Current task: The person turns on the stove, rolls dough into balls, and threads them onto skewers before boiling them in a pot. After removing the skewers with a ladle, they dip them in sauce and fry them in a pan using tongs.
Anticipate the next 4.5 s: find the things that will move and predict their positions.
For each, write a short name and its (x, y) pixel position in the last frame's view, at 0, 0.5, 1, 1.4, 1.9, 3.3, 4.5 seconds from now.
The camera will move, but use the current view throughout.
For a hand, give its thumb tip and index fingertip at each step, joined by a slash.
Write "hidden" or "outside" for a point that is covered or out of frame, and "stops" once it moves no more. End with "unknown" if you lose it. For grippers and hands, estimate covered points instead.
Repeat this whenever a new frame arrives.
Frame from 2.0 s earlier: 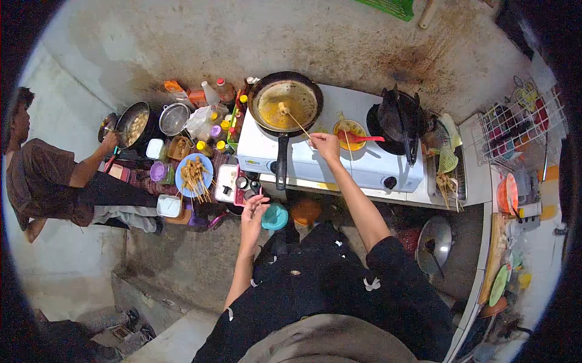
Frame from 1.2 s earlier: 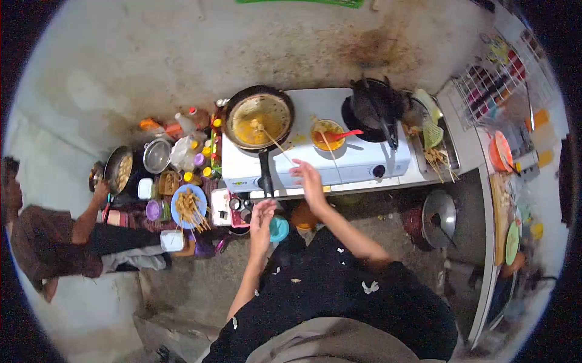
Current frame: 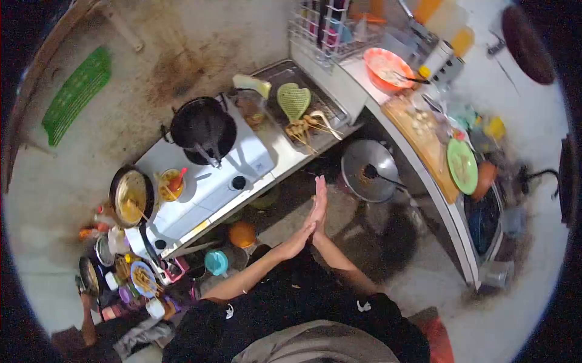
black kitchen tongs: (207, 145) (205, 141) (290, 118) (325, 123) stops
left hand: (316, 220)/(315, 210) (216, 198)/(220, 194) (247, 180)/(251, 175) (275, 181)/(278, 175) (258, 209)/(252, 205) (231, 209)/(211, 184) (230, 206)/(211, 183)
right hand: (321, 194)/(323, 177) (210, 152)/(213, 157) (298, 131)/(300, 127) (339, 128)/(338, 130) (294, 169)/(289, 170) (240, 183)/(240, 187) (242, 180)/(234, 188)

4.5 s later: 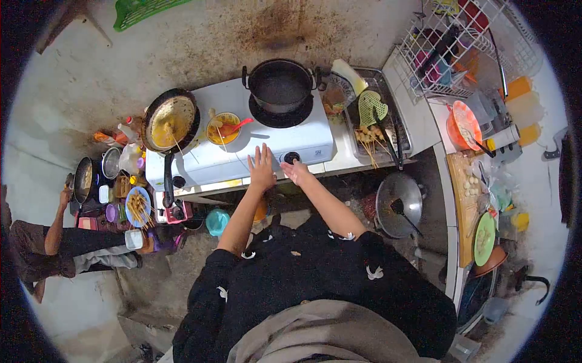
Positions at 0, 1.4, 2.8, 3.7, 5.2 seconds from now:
right hand: (295, 158)/(283, 162) (295, 159)/(285, 160) (324, 152)/(321, 148) (461, 227)/(465, 218) (471, 222)/(472, 216)

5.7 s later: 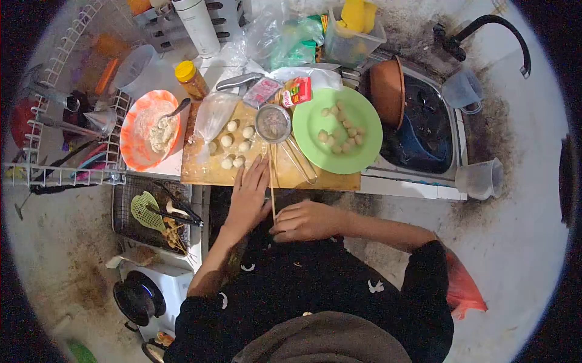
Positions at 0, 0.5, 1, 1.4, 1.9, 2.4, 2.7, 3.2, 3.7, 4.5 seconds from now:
bamboo skewer: (273, 195) (359, 165) (375, 131) (371, 134) (362, 134) (354, 126) (354, 129) (365, 132) (365, 137) (376, 142)
dough ball: (323, 136) (323, 136) (323, 136) (323, 136) (323, 136) (323, 136) (323, 137) (319, 124) (330, 120) (352, 135)
left hand: (267, 196)/(268, 161) (302, 175)/(301, 162) (364, 179)/(368, 170) (336, 173)/(309, 130) (333, 168)/(313, 134) (325, 155)/(322, 136) (324, 152)/(323, 134) (326, 131)/(326, 119) (340, 130)/(335, 113) (356, 145)/(355, 128)
right hand: (289, 239)/(278, 236) (385, 150)/(385, 136) (385, 148)/(378, 142) (390, 140)/(383, 137) (383, 139)/(377, 135) (372, 134)/(367, 130) (373, 136)/(371, 135) (384, 140)/(381, 138) (386, 150)/(382, 143) (381, 150)/(377, 142)

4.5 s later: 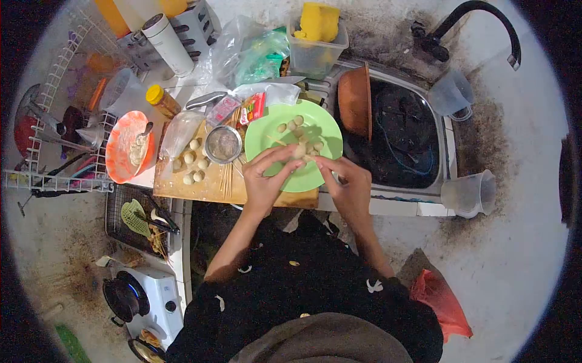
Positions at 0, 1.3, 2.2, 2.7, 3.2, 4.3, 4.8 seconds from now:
bamboo skewer: (318, 160) (327, 160) (328, 166) (337, 154) (333, 130) (311, 126) (309, 139)
dough ball: (299, 152) (317, 161) (318, 161) (326, 149) (323, 128) (299, 128) (301, 137)
dough ball: hidden hidden (294, 152) (310, 145) (314, 128) (291, 129) (290, 137)
dough ball: (281, 128) (281, 128) (281, 128) (281, 128) (281, 128) (281, 128) (270, 134)
left hand: (296, 163)/(293, 146) (300, 172)/(296, 158) (291, 159)/(286, 149) (289, 163)/(284, 144) (281, 168)/(276, 143) (277, 160)/(272, 133) (270, 140)/(273, 128)
right hand: (323, 169)/(319, 160) (342, 164)/(343, 162) (339, 173)/(333, 166) (348, 165)/(344, 157) (345, 137)/(341, 134) (319, 132)/(326, 132) (323, 143)/(317, 138)

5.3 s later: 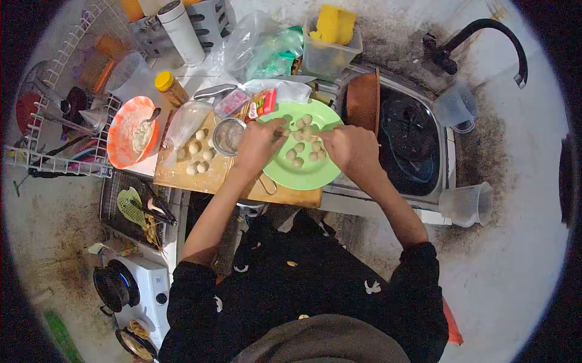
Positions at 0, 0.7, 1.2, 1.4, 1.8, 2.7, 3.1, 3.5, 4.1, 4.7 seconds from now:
bamboo skewer: (316, 135) (314, 132) (322, 137) (320, 139) (330, 140) (317, 188) (242, 264) (199, 340) (171, 360) (142, 333)
dough ball: (307, 133) (307, 131) (311, 134) (310, 134) (320, 133) (307, 181) (226, 254) (183, 333) (160, 358) (132, 329)
dough ball: (298, 135) (298, 135) (301, 136) (300, 136) (306, 126) (294, 174) (215, 244) (175, 326) (156, 356) (129, 327)
dough ball: (285, 132) (288, 134) (290, 134) (290, 134) (296, 118) (285, 167) (202, 243) (166, 331) (151, 360) (125, 330)
left hand: (284, 137)/(285, 122) (286, 140)/(290, 118) (287, 138)/(293, 122) (287, 139)/(294, 122) (291, 126)/(288, 106) (285, 175)/(278, 158) (243, 283)/(230, 263) (233, 350)/(224, 344) outside/(192, 361) (174, 362)/(174, 359)
right hand: (330, 142)/(327, 139) (328, 138)/(333, 135) (330, 141)/(325, 138) (329, 141)/(323, 138) (339, 149)/(334, 143) (321, 193)/(313, 190) (248, 265)/(239, 260) (198, 342)/(193, 337) (185, 362)/(183, 361) (151, 336)/(148, 333)

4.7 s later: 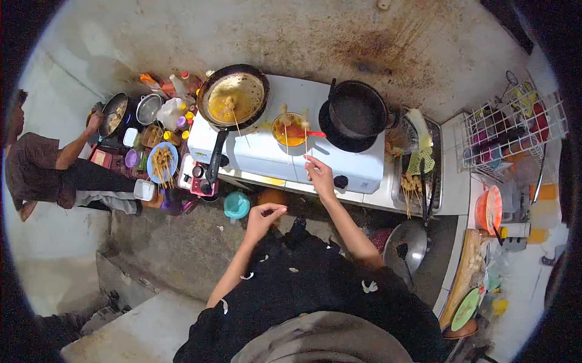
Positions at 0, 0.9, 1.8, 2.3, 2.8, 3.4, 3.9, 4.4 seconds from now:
bamboo skewer: (306, 145) (295, 136) stops
dough ball: (306, 126) (292, 120) stops
dough ball: (306, 119) (291, 115) stops
dough ball: (306, 113) (289, 109) hidden hidden hidden hidden hidden hidden
left hand: (284, 209)/(285, 207) (268, 200)/(267, 200) (196, 194)/(196, 188) (197, 195)/(197, 189) (193, 192)/(194, 187) (198, 191)/(199, 185) (250, 206)/(249, 210) (355, 232)/(362, 226)
right hand: (307, 164)/(305, 156) (298, 156)/(301, 153) (244, 133)/(245, 131) (247, 131)/(248, 132) (242, 130)/(241, 127) (244, 131)/(245, 130) (255, 171)/(255, 161) (400, 217)/(403, 214)

